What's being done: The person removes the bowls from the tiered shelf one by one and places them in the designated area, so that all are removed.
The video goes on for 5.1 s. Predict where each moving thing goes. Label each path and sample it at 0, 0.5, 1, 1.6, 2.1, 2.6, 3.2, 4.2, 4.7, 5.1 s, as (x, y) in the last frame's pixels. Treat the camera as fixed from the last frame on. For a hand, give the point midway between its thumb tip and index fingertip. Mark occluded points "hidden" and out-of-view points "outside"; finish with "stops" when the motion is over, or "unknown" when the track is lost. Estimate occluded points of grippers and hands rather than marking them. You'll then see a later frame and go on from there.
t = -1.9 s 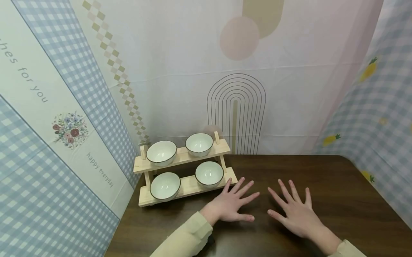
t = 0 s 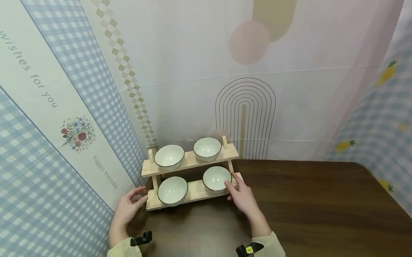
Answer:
white bowl with dark rim: (217, 180) (217, 180) (216, 181) (218, 181) (229, 183) (250, 184) (260, 178) (254, 175) stops
right hand: (229, 176) (229, 178) (229, 180) (231, 182) (243, 182) (264, 184) (273, 180) (267, 178) stops

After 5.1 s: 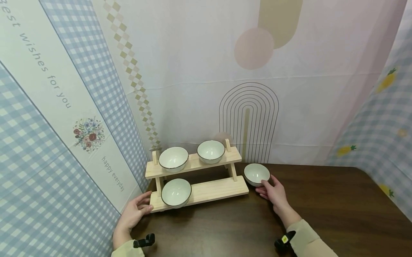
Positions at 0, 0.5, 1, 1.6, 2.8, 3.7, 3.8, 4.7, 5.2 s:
right hand: (268, 177) (269, 175) (269, 175) (269, 176) (258, 177) (218, 180) (214, 181) (193, 185) (192, 186)

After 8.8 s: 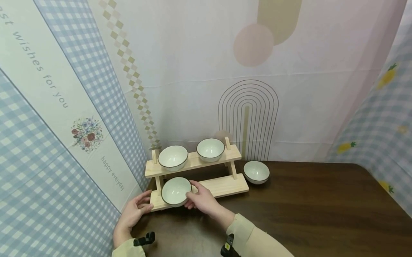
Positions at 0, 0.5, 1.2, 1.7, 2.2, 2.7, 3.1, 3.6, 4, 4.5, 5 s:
white bowl with dark rim: (176, 192) (180, 192) (196, 190) (218, 185) (250, 180) (271, 177) (280, 177) (290, 178) (289, 175) stops
right hand: (189, 187) (193, 189) (208, 188) (230, 186) (261, 181) (283, 178) (293, 179) (304, 180) (302, 178) stops

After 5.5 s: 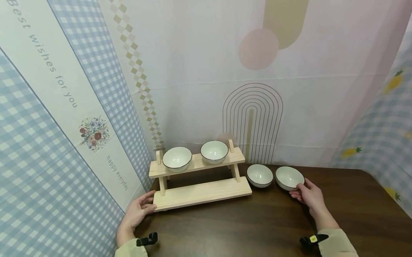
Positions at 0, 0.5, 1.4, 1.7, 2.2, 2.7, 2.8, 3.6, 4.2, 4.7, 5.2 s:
white bowl with dark rim: (214, 152) (214, 152) (214, 152) (214, 152) (214, 152) (214, 153) (214, 152) (214, 153) (215, 153) (220, 153) (231, 154)
left hand: (157, 199) (158, 198) (148, 178) (151, 166) (155, 168) stops
right hand: (303, 181) (302, 180) (314, 167) (281, 153) (236, 146) (226, 148) (226, 149) (226, 151) (228, 151) (233, 152) (244, 154)

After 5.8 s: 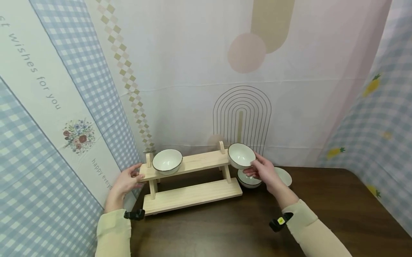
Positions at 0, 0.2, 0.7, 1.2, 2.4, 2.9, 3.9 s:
white bowl with dark rim: (242, 156) (249, 158) (278, 167) (300, 172) (310, 179) stops
right hand: (254, 157) (261, 159) (291, 168) (313, 173) (323, 182) stops

